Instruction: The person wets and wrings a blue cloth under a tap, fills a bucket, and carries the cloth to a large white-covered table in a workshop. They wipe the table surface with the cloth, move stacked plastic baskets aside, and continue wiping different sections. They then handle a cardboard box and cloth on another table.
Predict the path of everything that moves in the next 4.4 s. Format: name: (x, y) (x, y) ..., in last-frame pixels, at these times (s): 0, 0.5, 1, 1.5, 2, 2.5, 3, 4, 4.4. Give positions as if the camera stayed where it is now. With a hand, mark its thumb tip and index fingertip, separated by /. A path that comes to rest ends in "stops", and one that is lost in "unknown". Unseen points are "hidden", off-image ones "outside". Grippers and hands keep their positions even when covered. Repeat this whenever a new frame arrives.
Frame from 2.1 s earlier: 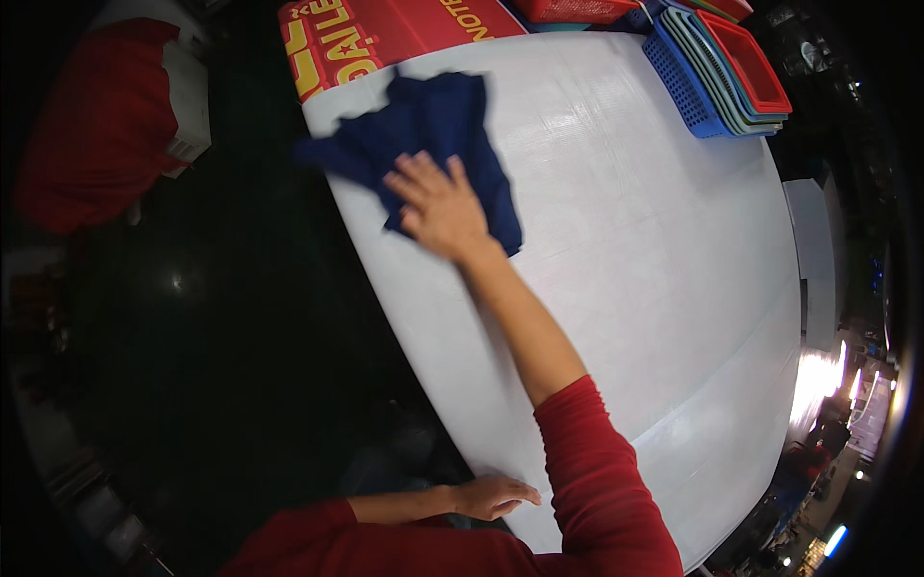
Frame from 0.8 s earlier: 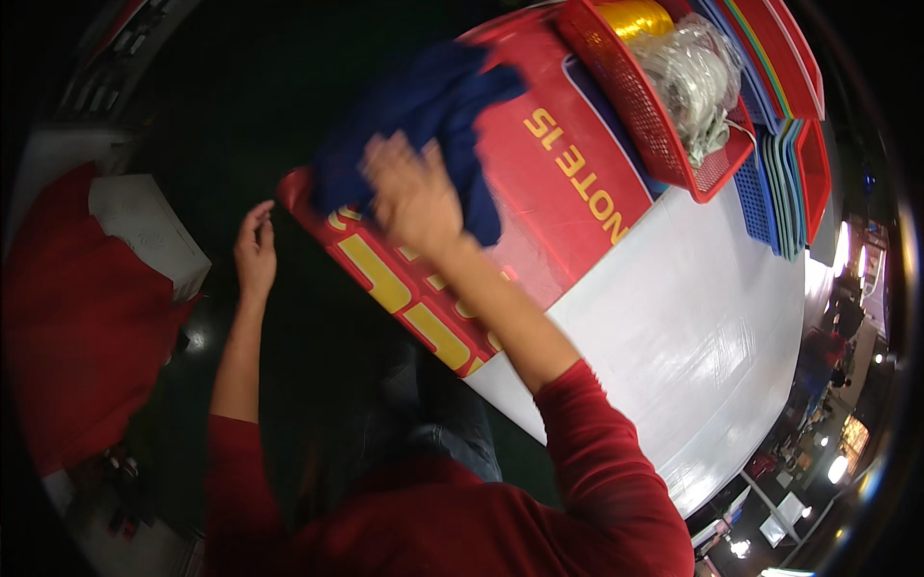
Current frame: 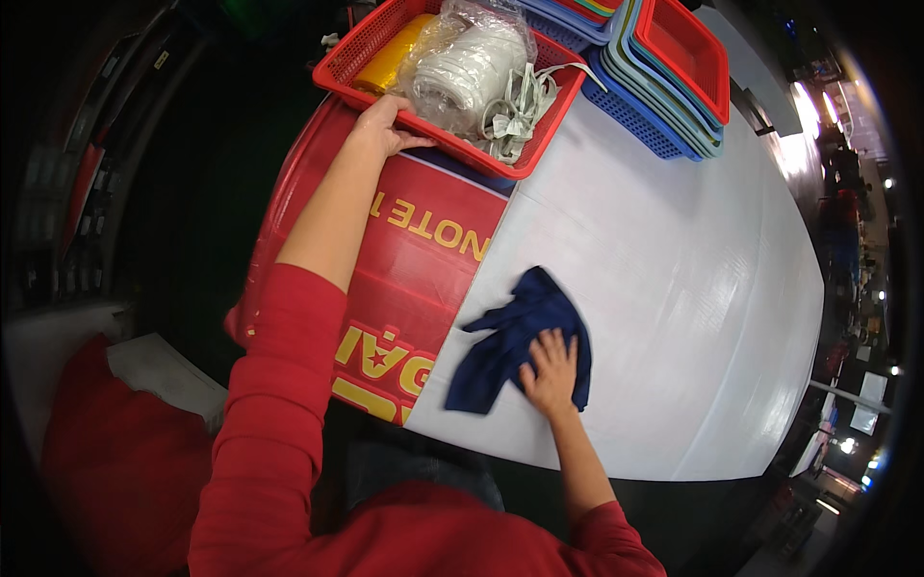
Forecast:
dark blue cloth: (527, 339) (586, 144) (357, 168) (368, 153) (482, 63) (417, 250) (550, 181) (650, 452) (429, 416)
red plastic basket with twine spools: (450, 84) (323, 298) hidden hidden hidden (316, 331) (378, 214) (404, 66) (404, 66)
left hand: (413, 104)/(409, 105) (256, 382)/(260, 351) unknown
right hand: (524, 362)/(531, 339) (542, 114)/(571, 112) (377, 203)/(358, 192) (379, 192)/(352, 169) (484, 77)/(492, 60) (425, 308)/(402, 281) (507, 242)/(511, 209) (654, 418)/(663, 426) (421, 429)/(428, 402)

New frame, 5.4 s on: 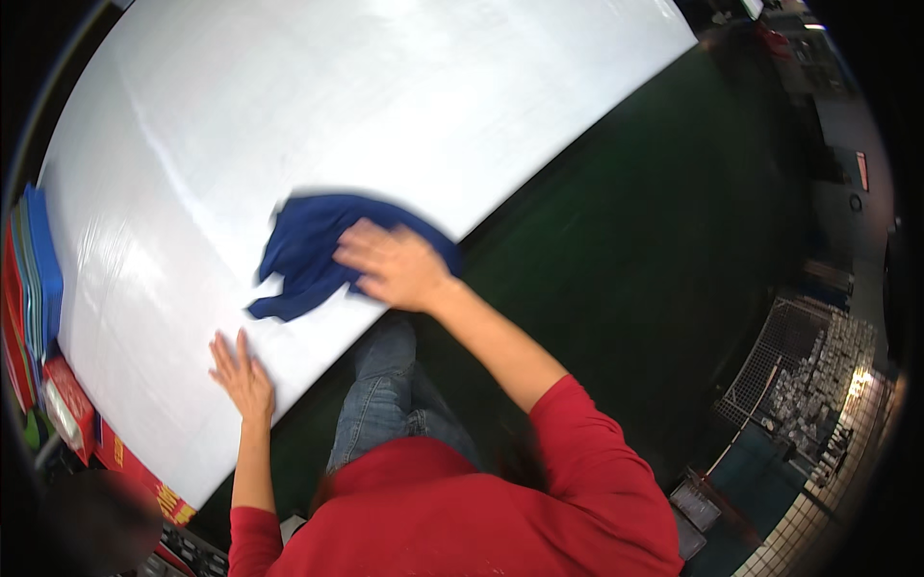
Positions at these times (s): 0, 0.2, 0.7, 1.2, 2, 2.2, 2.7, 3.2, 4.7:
dark blue cloth: (346, 250) (530, 85) (512, 100) (628, 17) outside outside outside hidden hidden
left hand: (248, 360)/(233, 332) (244, 375)/(230, 346) (276, 227)/(269, 178) (539, 76)/(529, 46) (596, 9)/(583, 15) outside outside unknown
right hand: (372, 278)/(350, 250) (539, 114)/(541, 86) (530, 155)/(518, 119) (633, 38)/(630, 23) (739, 141)/(740, 147) (725, 91)/(725, 96) outside outside unknown

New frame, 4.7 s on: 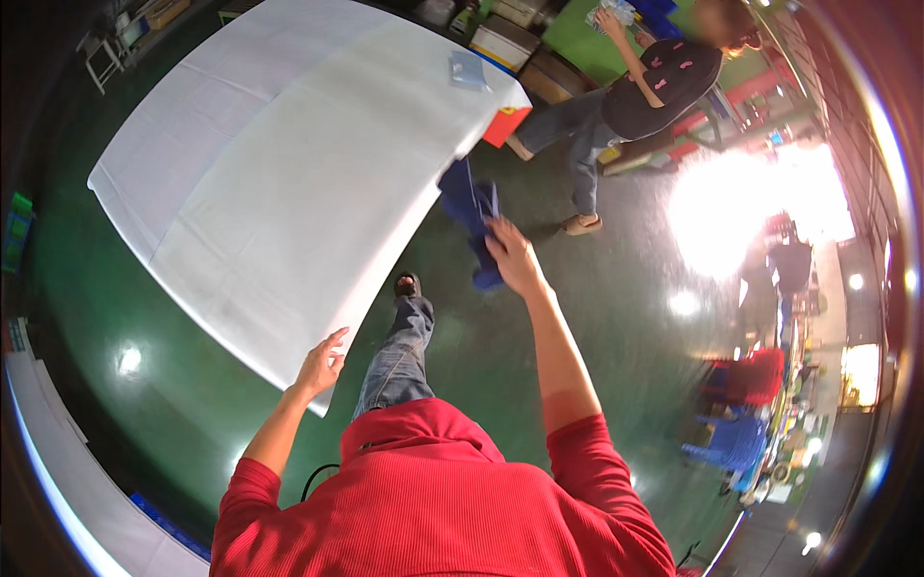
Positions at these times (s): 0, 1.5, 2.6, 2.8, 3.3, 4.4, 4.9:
dark blue cloth: (474, 219) (284, 165) (376, 135) (344, 65) (481, 89) (203, 210) (410, 30)
small grey-blue plastic pouch: (468, 71) (468, 71) (411, 182) (380, 215) (371, 234) stops
left hand: (340, 354)/(346, 326) (274, 227)/(258, 219) (397, 177)/(388, 181) (364, 215)/(357, 212) (365, 206)/(357, 206) (361, 241)/(350, 251) (357, 257)/(342, 273)
right hand: (487, 246)/(486, 226) (275, 169)/(259, 169) (377, 137)/(363, 145) (335, 78)/(327, 72) (461, 87)/(472, 79) (206, 225)/(197, 238) (393, 33)/(395, 25)

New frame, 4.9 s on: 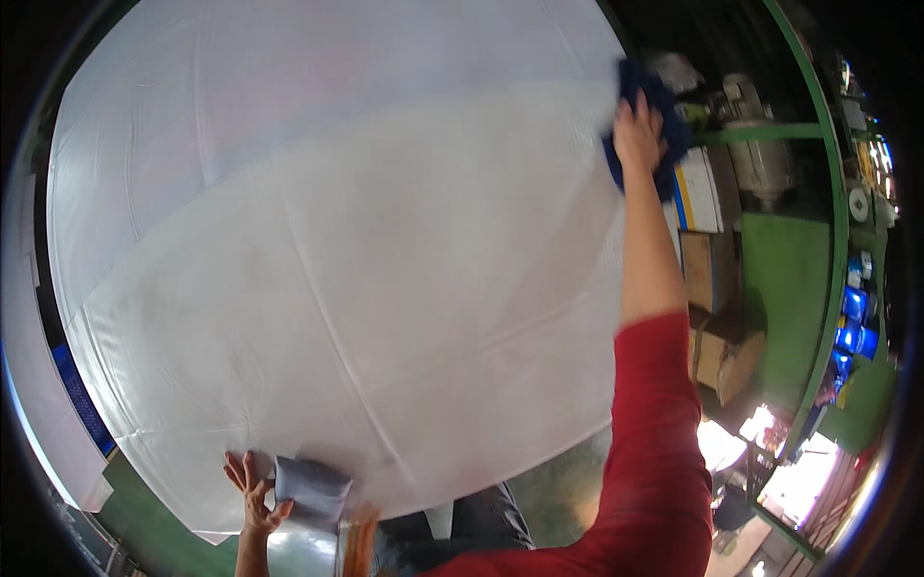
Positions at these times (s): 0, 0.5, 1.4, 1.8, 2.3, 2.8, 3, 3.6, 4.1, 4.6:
dark blue cloth: (647, 130) (432, 249) (609, 368) (438, 439) (204, 443) (489, 346) (340, 239) (234, 486) (198, 490) (498, 418)
small grey-blue plastic pouch: (312, 490) (312, 490) (608, 325) (614, 363) stops
left hand: (293, 501)/(276, 484) (291, 493)/(276, 480) (568, 310)/(551, 301) (431, 390)/(397, 336) (205, 530)/(199, 521) (216, 502)/(193, 490) (222, 502)/(197, 490) (196, 543)/(179, 536) (197, 553)/(184, 549) (190, 504)/(175, 488)
right hand: (617, 110)/(631, 95) (423, 252)/(413, 221) (552, 396)/(575, 369) (414, 483)/(399, 460) (213, 483)/(192, 472) (461, 291)/(515, 287) (285, 207)/(319, 176) (249, 502)/(231, 497) (219, 526)/(204, 523) (484, 434)/(506, 402)

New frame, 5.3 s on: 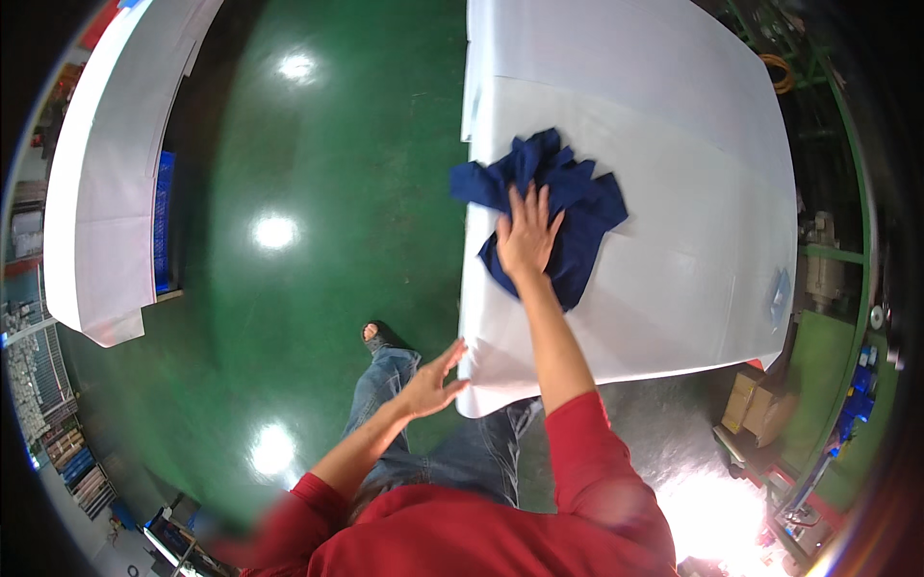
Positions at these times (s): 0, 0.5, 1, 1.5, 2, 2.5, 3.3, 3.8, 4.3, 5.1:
dark blue cloth: (546, 213) (532, 77) outside (530, 104) outside (494, 36) (629, 67) (768, 195) (669, 210) (713, 129)
left hand: (467, 383)/(460, 338) (285, 259)/(288, 245) (298, 67)/(305, 70) outside outside outside (754, 96)/(761, 110) (746, 87)/(754, 103) (754, 90)/(761, 106) (744, 86)/(752, 101)
right hand: (501, 216)/(514, 186) (492, 54)/(524, 42) outside (564, 92)/(566, 123) outside (523, 55)/(500, 62) (638, 84)/(634, 86) (772, 186)/(779, 198) (687, 227)/(684, 247) (716, 131)/(716, 144)

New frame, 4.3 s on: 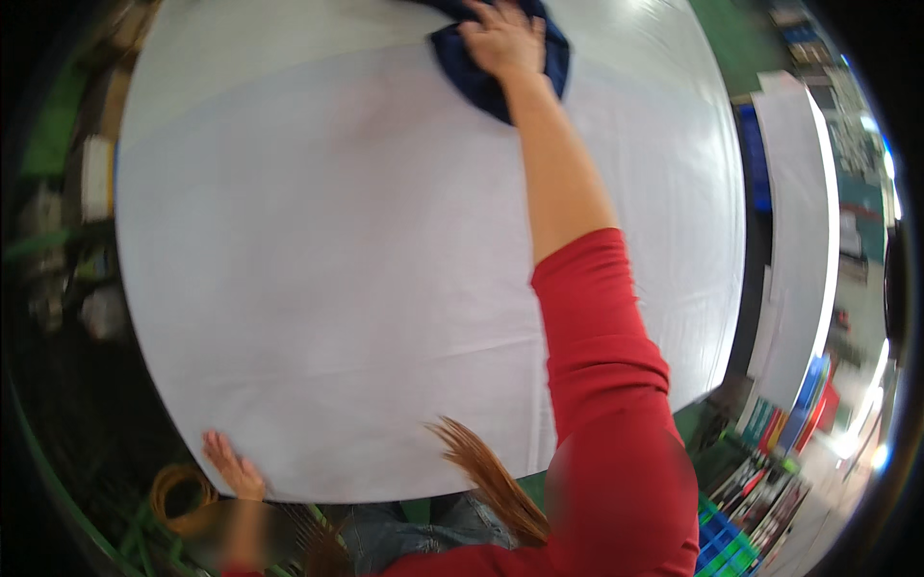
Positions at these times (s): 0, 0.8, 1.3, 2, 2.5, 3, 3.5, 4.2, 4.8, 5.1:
dark blue cloth: (500, 50) (397, 234) (190, 384) (588, 378) (335, 470) (700, 346) (391, 279) (447, 443) (687, 359) (710, 391)
left hand: (246, 457)/(220, 434) (265, 452)/(241, 431) (221, 486)/(198, 477) (202, 515)/(189, 505) (253, 484)/(237, 469) (296, 462)/(287, 424) (316, 484)/(303, 455) (431, 520)/(443, 502) (554, 420)/(550, 379) (553, 418)/(533, 391)
right hand: (471, 27)/(475, 3) (369, 249)/(380, 207) (182, 416)/(178, 399) (584, 377)/(609, 363) (329, 497)/(320, 485) (707, 353)/(718, 342) (331, 297)/(345, 254) (439, 484)/(425, 468) (681, 377)/(688, 360) (720, 386)/(717, 380)

